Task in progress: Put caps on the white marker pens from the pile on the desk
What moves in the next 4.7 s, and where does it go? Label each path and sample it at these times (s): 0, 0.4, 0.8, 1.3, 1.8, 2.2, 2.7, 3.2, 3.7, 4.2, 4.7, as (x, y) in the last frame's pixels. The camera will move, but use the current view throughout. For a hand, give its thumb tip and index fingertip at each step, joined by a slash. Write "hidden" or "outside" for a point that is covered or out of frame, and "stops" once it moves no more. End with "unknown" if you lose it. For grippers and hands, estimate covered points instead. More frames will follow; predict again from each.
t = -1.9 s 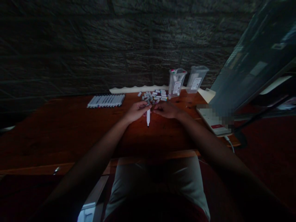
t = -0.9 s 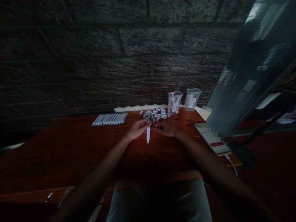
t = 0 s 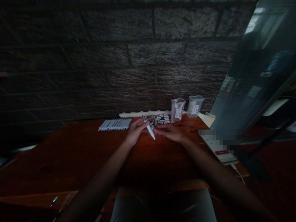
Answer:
white marker pen: (149, 129) (151, 130) (150, 127) (153, 126) (163, 119) (162, 123) (163, 122) (163, 121) (164, 122) (165, 125) (167, 125)
left hand: (150, 123)/(148, 121) (150, 124)/(152, 120) (150, 124)/(151, 119) (149, 122)/(150, 122) (150, 126)/(150, 125) stops
right hand: (155, 132)/(152, 132) (153, 136)/(151, 135) (154, 135)/(152, 135) (155, 133)/(154, 134) (163, 118)/(161, 122) (167, 121)/(164, 119) (167, 115)/(164, 118) (165, 122)/(165, 119) (166, 125)/(165, 121) (166, 128)/(164, 124) (170, 129)/(168, 123)

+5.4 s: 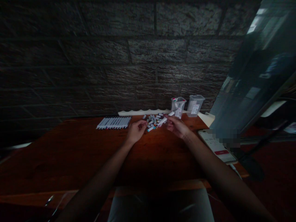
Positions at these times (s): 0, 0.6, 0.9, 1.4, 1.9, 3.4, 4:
white marker pen: (167, 118) (162, 122) (156, 128) (144, 118) (137, 119) (143, 124) (143, 125)
left hand: (147, 124)/(148, 123) (150, 124)/(150, 124) (156, 130)/(156, 127) (146, 119)/(145, 117) (138, 120)/(140, 115) (144, 122)/(145, 116) (144, 124)/(145, 119)
right hand: (166, 116)/(165, 117) (162, 119)/(162, 119) (158, 124)/(159, 121) (157, 131)/(154, 130) (156, 128)/(153, 126) (156, 134)/(154, 128) (156, 136)/(152, 131)

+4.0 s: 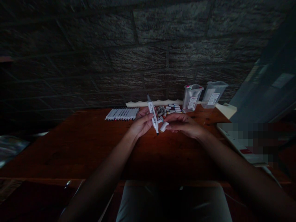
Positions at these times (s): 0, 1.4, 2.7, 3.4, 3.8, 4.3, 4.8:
white marker pen: (153, 115) (160, 133) (153, 109) (165, 118) stops
white marker cap: (164, 126) (176, 113) (169, 125) (169, 125) (169, 125) hidden hidden
left hand: (154, 114)/(155, 109) (162, 137)/(165, 129) (157, 111)/(154, 108) (166, 121)/(164, 117) stops
right hand: (168, 129)/(164, 122) (178, 115)/(176, 109) (172, 122)/(170, 123) (167, 123)/(165, 123) (167, 124)/(164, 124) stops

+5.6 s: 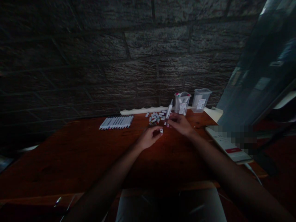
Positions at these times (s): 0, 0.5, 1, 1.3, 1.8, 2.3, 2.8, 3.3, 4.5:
white marker pen: (169, 112) (166, 113) (165, 117) (164, 117) (167, 116) (174, 110) (173, 113) (171, 115) (171, 115)
white marker cap: (161, 131) (159, 128) (158, 127) (158, 127) (158, 127) (156, 125) stops
left hand: (163, 134)/(165, 129) (161, 130)/(161, 128) (161, 130)/(161, 128) (161, 130)/(161, 128) (161, 129)/(160, 127) (160, 128)/(159, 126) stops
right hand: (165, 121)/(166, 120) (165, 120)/(167, 110) (167, 117)/(162, 114) (164, 120)/(163, 119) (167, 115)/(165, 115) (169, 112)/(170, 108) (167, 116)/(165, 115) (165, 120)/(164, 118) (165, 117)/(164, 119)

